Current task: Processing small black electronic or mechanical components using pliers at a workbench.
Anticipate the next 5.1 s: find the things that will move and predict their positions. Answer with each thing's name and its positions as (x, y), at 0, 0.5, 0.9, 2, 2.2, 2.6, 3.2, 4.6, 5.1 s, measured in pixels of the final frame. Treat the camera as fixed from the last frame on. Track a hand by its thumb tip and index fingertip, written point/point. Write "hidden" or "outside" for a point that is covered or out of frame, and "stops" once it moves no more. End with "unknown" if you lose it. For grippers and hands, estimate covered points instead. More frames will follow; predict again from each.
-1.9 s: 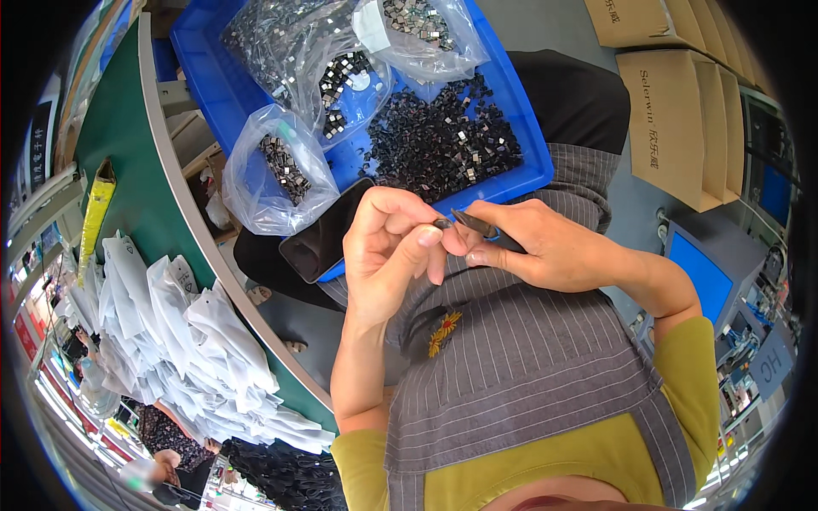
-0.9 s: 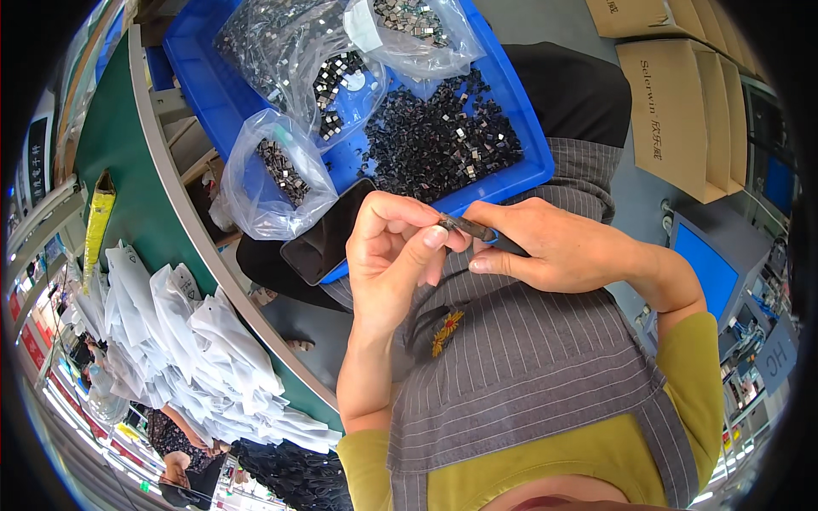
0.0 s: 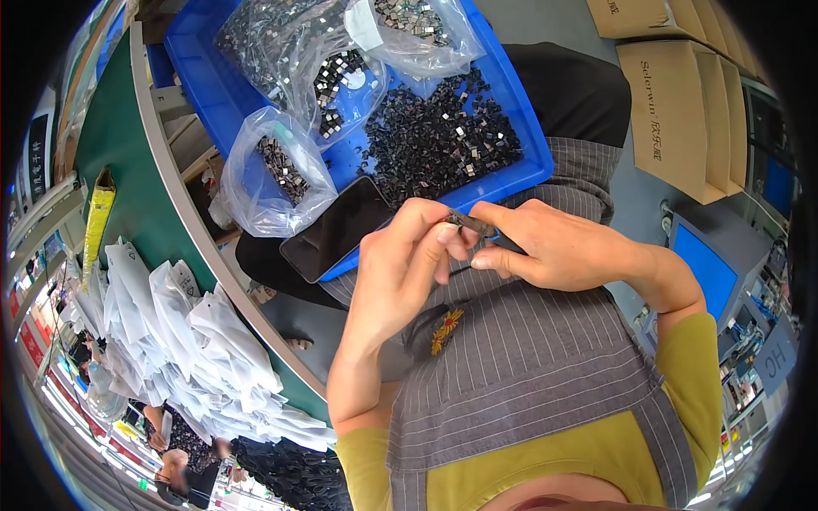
black and blue cutting pliers: (486, 230) (495, 241) (500, 235) (491, 237) (491, 236) (490, 240) (478, 236) (470, 226) (470, 229)
small black and silver component: (452, 221) (462, 237) (467, 238) (447, 244) (448, 245) (450, 252) (449, 243) (438, 234) (438, 241)
left hand: (446, 225)/(447, 218) (451, 236)/(452, 228) (454, 235)/(458, 226) (433, 236)/(447, 222) (433, 238)/(445, 220) (430, 248)/(441, 229) (425, 246)/(426, 224) (418, 230)/(430, 214) (416, 237)/(425, 220)
right hand: (478, 261)/(480, 237) (492, 271)/(489, 241) (502, 253)/(504, 226) (523, 218)/(491, 186) (523, 216)/(491, 181) (522, 218)/(495, 176) (522, 207)/(488, 167) (512, 187)/(466, 147) (508, 190)/(477, 152)

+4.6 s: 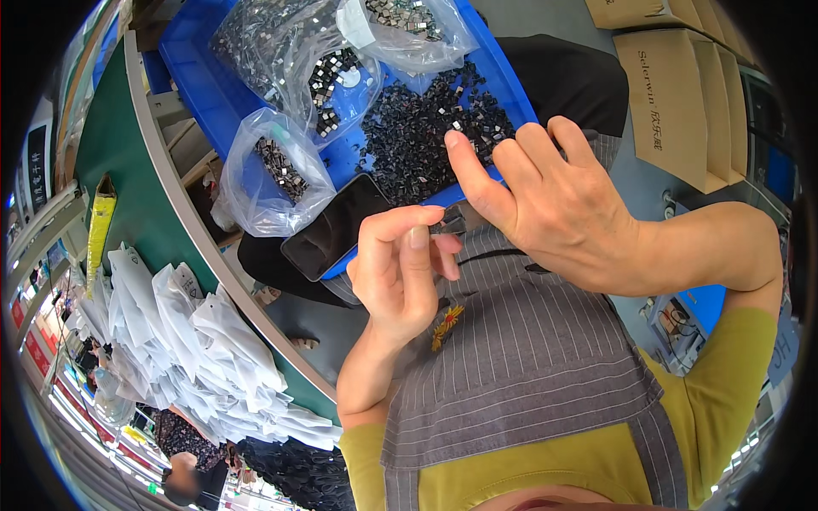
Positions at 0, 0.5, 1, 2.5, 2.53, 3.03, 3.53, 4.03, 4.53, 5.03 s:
black and blue cutting pliers: (468, 218) (468, 221) (468, 215) (485, 208) (484, 208) (480, 213) (480, 222) (486, 222) (480, 214) (478, 216)
left hand: (415, 224)/(427, 208) (414, 231)/(422, 213) (415, 214)/(425, 195) (429, 231)/(420, 195) (432, 232)/(424, 197) (440, 229)/(432, 197) (438, 233)/(430, 202) (430, 233)/(436, 200) (445, 229)/(437, 192) (449, 233)/(437, 194)
right hand: (509, 178)/(461, 139) (506, 181)/(472, 144) (512, 194)/(479, 154) (504, 220)/(475, 185) (507, 218)/(474, 181) (505, 205)/(485, 183) (501, 226)/(489, 208) (498, 234)/(486, 209) (508, 207)/(487, 179) (503, 210)/(484, 181)

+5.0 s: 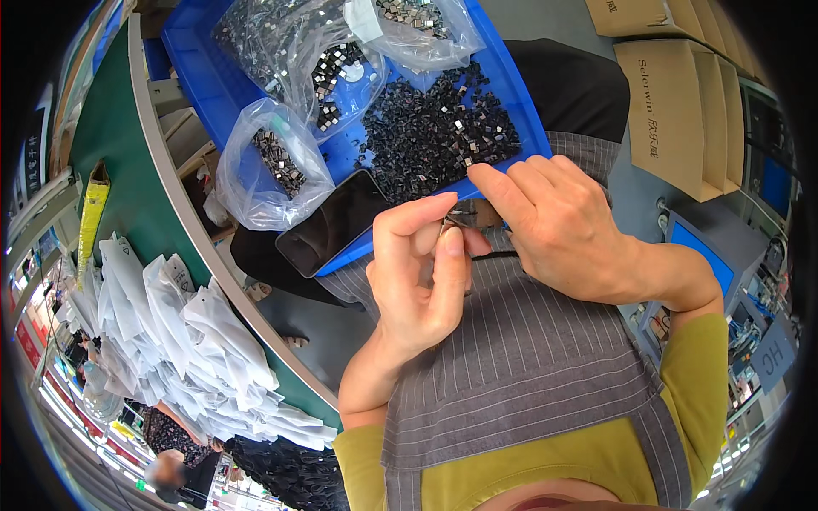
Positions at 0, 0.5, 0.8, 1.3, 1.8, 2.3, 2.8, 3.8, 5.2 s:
black and blue cutting pliers: (482, 215) (495, 235) (495, 225) (501, 234) (501, 229) (499, 186) (500, 212) (496, 230) (476, 154)
small black and silver component: (451, 221) (450, 223) (450, 224) (461, 228) (461, 222) (466, 230) (471, 212) (465, 227) hidden
left hand: (454, 231)/(444, 190) (435, 235)/(444, 194) (438, 231)/(439, 180) (449, 233)/(444, 165) (454, 223)/(461, 179) (448, 219)/(445, 200) (448, 211)/(448, 186) (446, 232)/(449, 228) (343, 104)/(337, 95)
right hand: (507, 210)/(489, 179) (493, 266)/(475, 236) (495, 258)/(471, 225) (499, 270)/(475, 233) (493, 262)/(480, 236) (488, 233)/(487, 222) (492, 251)/(473, 234) (484, 254)/(472, 241) (458, 182)/(462, 183)

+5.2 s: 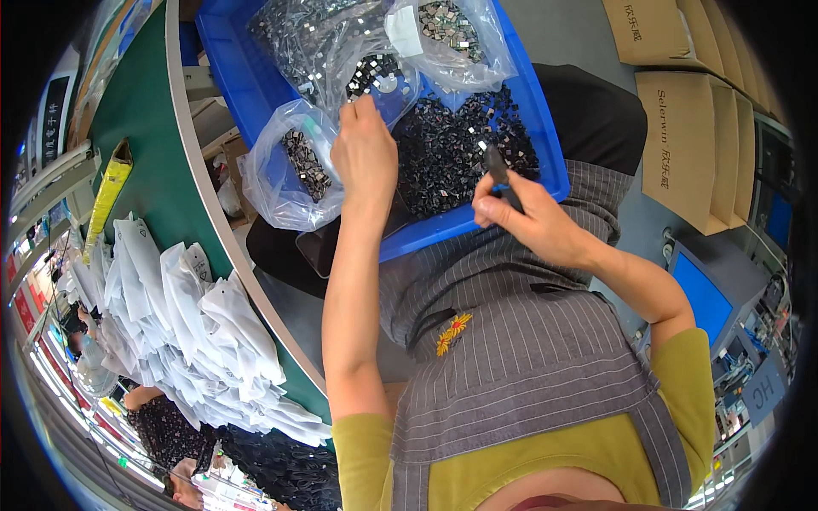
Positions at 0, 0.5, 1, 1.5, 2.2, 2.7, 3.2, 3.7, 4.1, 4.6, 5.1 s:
black and blue cutting pliers: (501, 178) (490, 201) (495, 202) (496, 200) (516, 196) (507, 224) (495, 242) (493, 240) (491, 245) (493, 243) (493, 261)
small black and silver component: hidden hidden hidden hidden (476, 217) (444, 237) (462, 248) (460, 243) (466, 243) (466, 237) (459, 252)
left hand: (376, 113)/(371, 103) (370, 90)/(363, 87) (372, 89)/(360, 84) (372, 95)/(362, 89) (464, 221)/(468, 204) (441, 241)/(439, 220) (463, 254)/(451, 231) (460, 246)/(455, 230) (458, 247)/(467, 213) (464, 237)/(471, 203) (444, 249)/(440, 236)
right hand: (482, 203)/(484, 203) (471, 224)/(477, 222) (477, 223)/(482, 217) (478, 221)/(481, 215) (481, 221)/(484, 209) (489, 241)/(483, 217) (483, 259)/(470, 226) (484, 257)/(478, 230) (479, 262)/(478, 237) (480, 265)/(475, 247) (482, 286)/(482, 264)

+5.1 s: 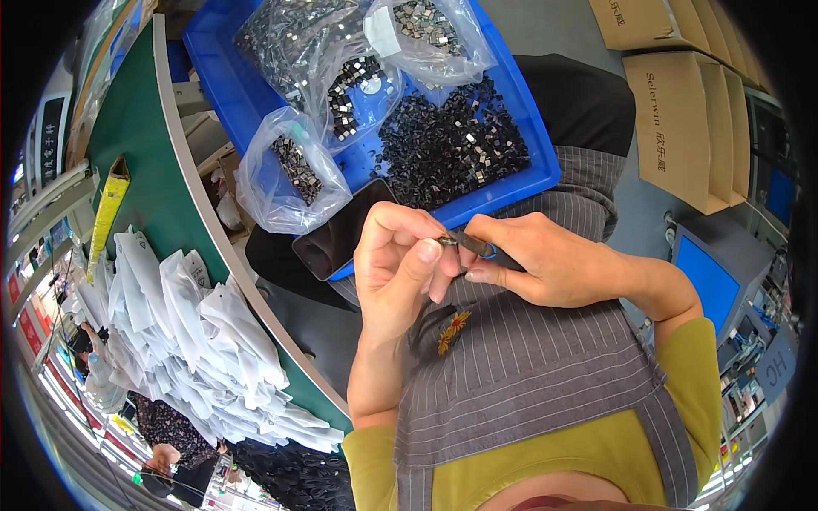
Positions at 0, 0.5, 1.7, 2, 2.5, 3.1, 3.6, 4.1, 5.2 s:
black and blue cutting pliers: (484, 249) (482, 240) (492, 243) (492, 244) (500, 250) (498, 230) (502, 241) (504, 243) (497, 241)
small black and silver component: (445, 240) (444, 230) (456, 231) (460, 237) (469, 250) (467, 236) (473, 243) (475, 242) (466, 230)
left hand: (429, 238)/(425, 226) (433, 235)/(421, 223) (447, 226)/(441, 224) (456, 240)/(450, 231) (456, 251)/(462, 243) (455, 230)/(462, 195) (455, 238)/(477, 191) (461, 241)/(474, 190) (455, 227)/(464, 221)
right hand: (475, 275)/(473, 253) (479, 266)/(479, 243) (483, 272)/(487, 251) (484, 275)/(487, 256) (503, 276)/(496, 244) (497, 242)/(500, 218) (499, 274)/(482, 239) (497, 282)/(480, 245) (489, 276)/(491, 255)

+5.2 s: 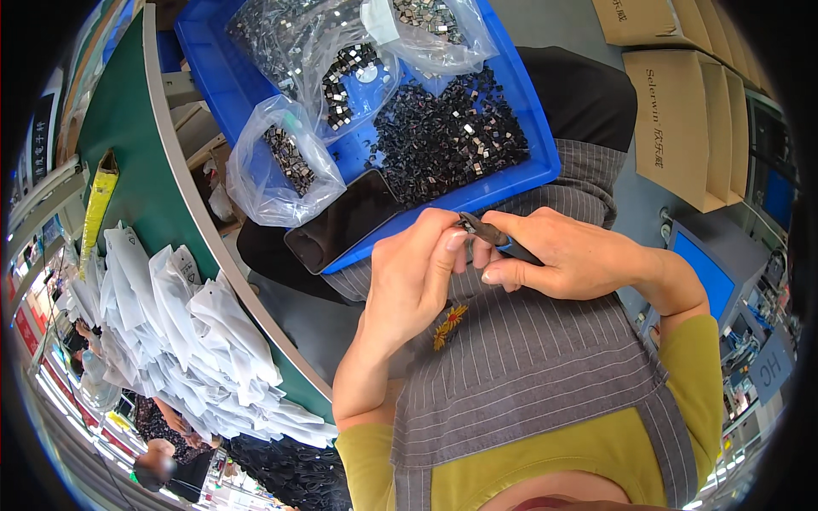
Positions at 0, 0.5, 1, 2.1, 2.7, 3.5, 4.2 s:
black and blue cutting pliers: (496, 238) (500, 244) (504, 250) (509, 229) (520, 145) (503, 153) (490, 222)
small black and silver component: (464, 226) (459, 238) (463, 240) (471, 221) (446, 217) hidden hidden
left hand: (453, 223)/(462, 216) (457, 235)/(458, 238) (461, 235)/(460, 248) (465, 224)/(461, 222) (437, 225)/(419, 219) (332, 99)/(328, 91) (428, 234)/(421, 215)
right hand: (488, 273)/(489, 251) (491, 281)/(488, 255) (501, 286)/(495, 257) (504, 273)/(484, 258) (498, 161)/(484, 143) (487, 161)/(474, 148) (473, 239)/(458, 204)

